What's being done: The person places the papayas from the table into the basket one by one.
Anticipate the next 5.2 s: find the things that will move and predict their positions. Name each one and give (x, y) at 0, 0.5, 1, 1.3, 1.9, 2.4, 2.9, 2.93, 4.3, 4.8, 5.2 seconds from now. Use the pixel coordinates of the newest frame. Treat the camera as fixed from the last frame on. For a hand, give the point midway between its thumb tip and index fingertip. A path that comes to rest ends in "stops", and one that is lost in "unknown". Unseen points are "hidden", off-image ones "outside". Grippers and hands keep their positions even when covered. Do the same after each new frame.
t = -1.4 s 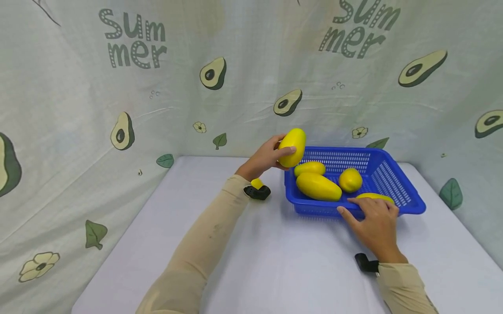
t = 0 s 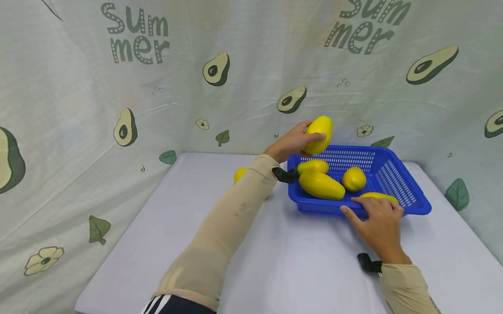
smaller yellow papaya: (318, 135) (329, 141) (334, 143) (336, 141) (349, 172) stops
left hand: (324, 128) (336, 136) (341, 139) (342, 138) (350, 142) (326, 145) (296, 145) (294, 145) (252, 177) (249, 179) (245, 178)

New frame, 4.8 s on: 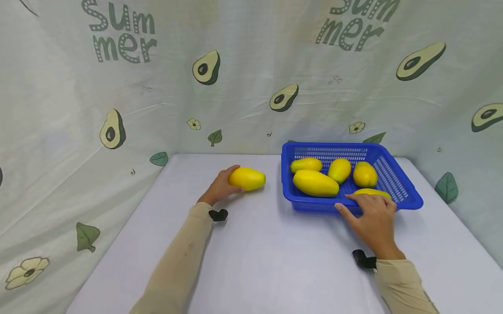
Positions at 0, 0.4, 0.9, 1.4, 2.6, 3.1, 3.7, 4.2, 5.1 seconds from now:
large yellow papaya: (247, 179) (243, 177) (241, 174) (237, 171) (248, 170) (253, 162) (264, 159) (284, 152) (322, 149)
left hand: (242, 179) (238, 178) (236, 176) (233, 173) (243, 172) (248, 162) (259, 159) (279, 150) (315, 145)
right hand: (347, 203) (347, 204) (347, 204) (347, 204) (347, 204) (347, 203) (347, 204) (348, 202) (364, 201)

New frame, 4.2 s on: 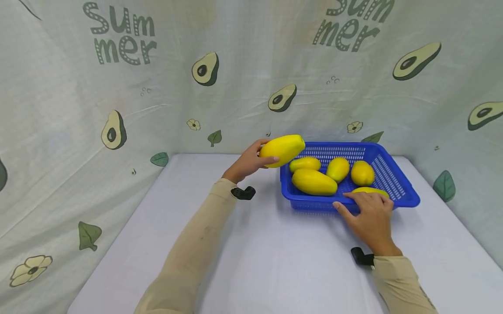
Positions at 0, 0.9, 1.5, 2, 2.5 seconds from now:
large yellow papaya: (281, 151) (317, 148) (331, 145) (339, 141) (343, 140)
left hand: (277, 149) (313, 144) (326, 141) (333, 137) (338, 139)
right hand: (345, 200) (361, 199) stops

